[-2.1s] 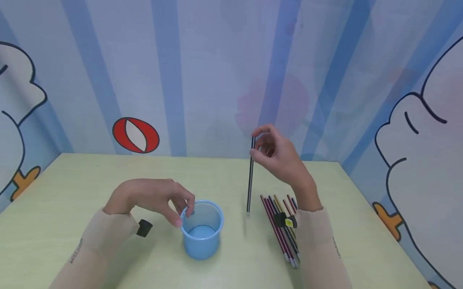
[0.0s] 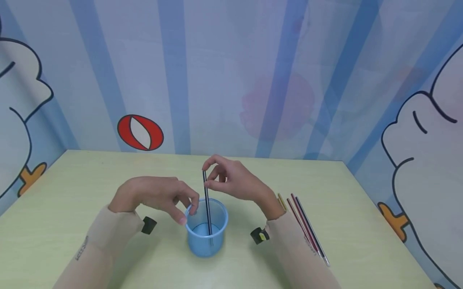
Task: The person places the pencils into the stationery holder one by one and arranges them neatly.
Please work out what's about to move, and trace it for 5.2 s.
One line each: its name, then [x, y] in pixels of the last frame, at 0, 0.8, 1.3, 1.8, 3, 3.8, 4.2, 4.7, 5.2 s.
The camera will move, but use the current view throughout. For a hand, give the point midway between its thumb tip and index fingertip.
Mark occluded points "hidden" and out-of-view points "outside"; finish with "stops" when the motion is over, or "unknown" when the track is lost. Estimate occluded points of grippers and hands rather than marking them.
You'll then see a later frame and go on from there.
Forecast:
red striped pencil: [278, 228] [278, 228] [278, 228] [278, 228] [277, 229] [272, 225] [270, 217] [260, 206] [255, 197]
right hand: [206, 176] [221, 173] [239, 172] [250, 178] [256, 194] [252, 191] [249, 182] [248, 171] [251, 162]

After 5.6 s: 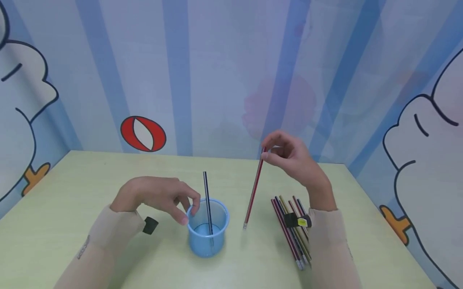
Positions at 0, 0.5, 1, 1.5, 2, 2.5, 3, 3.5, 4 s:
red striped pencil: [255, 188] [250, 171] [238, 176] [226, 194] [219, 203] [216, 204] [205, 204] stops
right hand: [260, 153] [268, 140] [254, 145] [232, 159] [217, 172] [214, 173] [218, 172] [236, 171] [247, 174]

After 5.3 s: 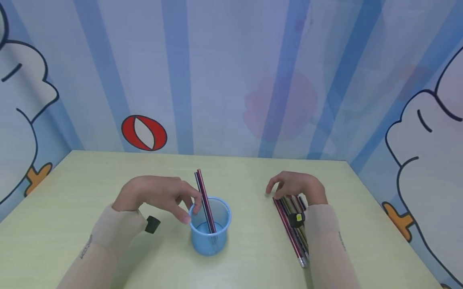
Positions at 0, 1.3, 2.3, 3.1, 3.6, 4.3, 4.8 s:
red striped pencil: [288, 231] [277, 228] [261, 206] [250, 188] [241, 178] [221, 201] [222, 200]
right hand: [268, 192] [253, 196] [255, 170] [261, 151] [260, 144] [225, 169] [227, 168]

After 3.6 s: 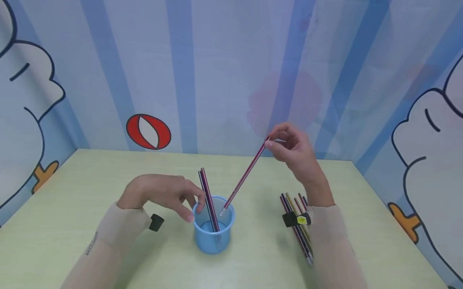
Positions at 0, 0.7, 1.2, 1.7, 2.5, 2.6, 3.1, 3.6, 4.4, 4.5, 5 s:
red striped pencil: [245, 177] [225, 200] [226, 199] [218, 199] stops
red striped pencil: [295, 230] [295, 230] [295, 230] [295, 230] [295, 230] [295, 230] [295, 230] [295, 230] [293, 229] [292, 230] [284, 233]
right hand: [264, 143] [228, 168] [231, 167] [249, 166] [263, 171] [263, 172] [270, 181] [279, 189] [278, 193] [276, 193] [270, 195]

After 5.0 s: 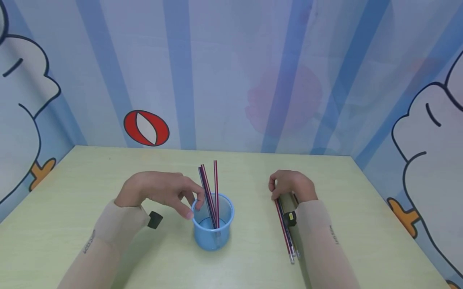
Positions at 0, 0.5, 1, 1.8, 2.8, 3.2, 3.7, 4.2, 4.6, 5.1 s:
red striped pencil: [284, 229] [284, 229] [280, 229] [282, 226] [281, 219] [269, 205] [259, 186] [253, 176] [246, 169] [234, 188]
right hand: [269, 191] [266, 190] [263, 190] [264, 187] [258, 180] [259, 166] [265, 147] [268, 138] [263, 137] [240, 151]

